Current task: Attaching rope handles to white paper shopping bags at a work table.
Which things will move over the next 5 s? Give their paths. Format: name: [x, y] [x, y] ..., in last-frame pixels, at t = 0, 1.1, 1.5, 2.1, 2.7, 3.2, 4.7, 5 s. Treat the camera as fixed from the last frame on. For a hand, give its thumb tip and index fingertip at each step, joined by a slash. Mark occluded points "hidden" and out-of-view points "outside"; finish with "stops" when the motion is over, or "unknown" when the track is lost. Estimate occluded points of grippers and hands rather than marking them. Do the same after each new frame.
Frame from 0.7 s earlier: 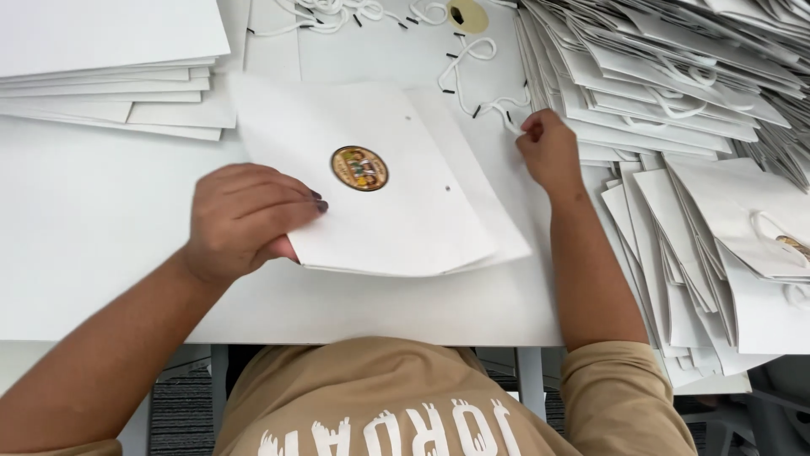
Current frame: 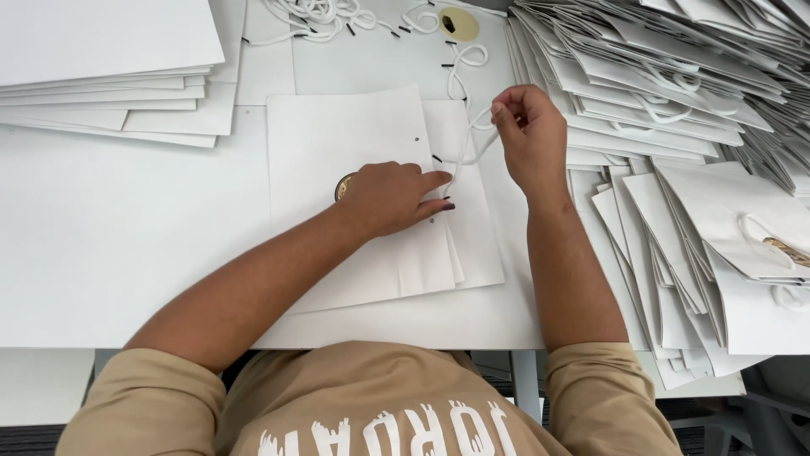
white paper bag with round logo: [361, 200] [354, 205] [353, 204] [351, 206] [346, 219] [346, 211] [340, 207] [342, 206]
white rope handle with black tips: [473, 155] [433, 198] [425, 194] [431, 210] [397, 142] [376, 131] [368, 174] [366, 174]
left hand: [446, 207]/[443, 181] [380, 192]/[367, 134] [379, 192]/[366, 135] [392, 183]/[370, 131] [374, 147]/[363, 142] [341, 127]/[349, 134] [397, 224]/[388, 212] [399, 222]/[392, 217]
right hand: [494, 108]/[497, 103] [386, 127]/[384, 124] [387, 135]/[384, 127] [390, 137]/[384, 130] [395, 151]/[377, 117] [394, 147]/[386, 128] [418, 227]/[414, 220] [419, 228]/[414, 220]

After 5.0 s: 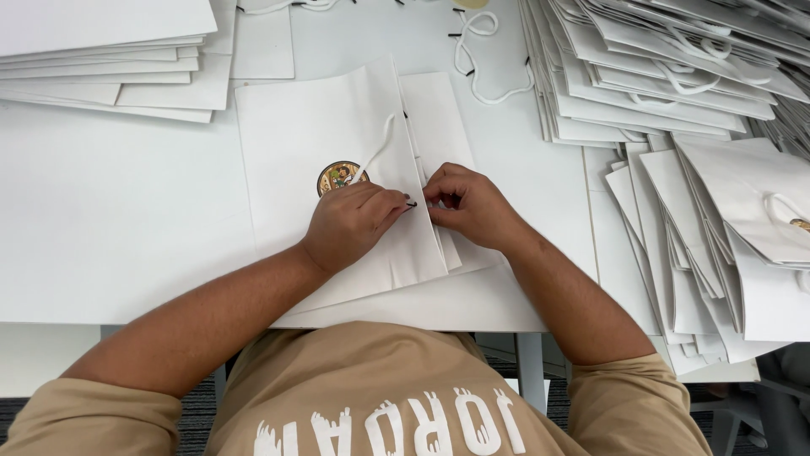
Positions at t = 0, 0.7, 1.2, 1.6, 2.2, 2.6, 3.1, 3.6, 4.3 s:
white paper bag with round logo: [347, 190] [347, 189] [345, 193] [347, 197] [337, 200] [347, 201] [335, 192] stops
white rope handle with black tips: [372, 157] [363, 163] [306, 180] [360, 191] [361, 207] stops
white rope handle with black tips: [500, 99] [500, 99] [500, 99] [500, 99] [491, 125] [488, 126] [442, 129] [432, 137] [427, 152]
left hand: [406, 208]/[399, 202] [402, 203]/[390, 193] [298, 138]/[276, 154] [367, 163]/[361, 143] [397, 183]/[387, 165] [412, 200]/[418, 178] [403, 167]/[371, 167] [404, 175]/[372, 160] [385, 178]/[357, 169]
right hand: [427, 214]/[422, 206] [487, 146]/[488, 150] [424, 189]/[417, 163] [467, 133]/[456, 115] [507, 111]/[523, 91] [511, 97]/[499, 92] [414, 140]/[412, 148] [404, 163]/[400, 148] [401, 168]/[400, 155]

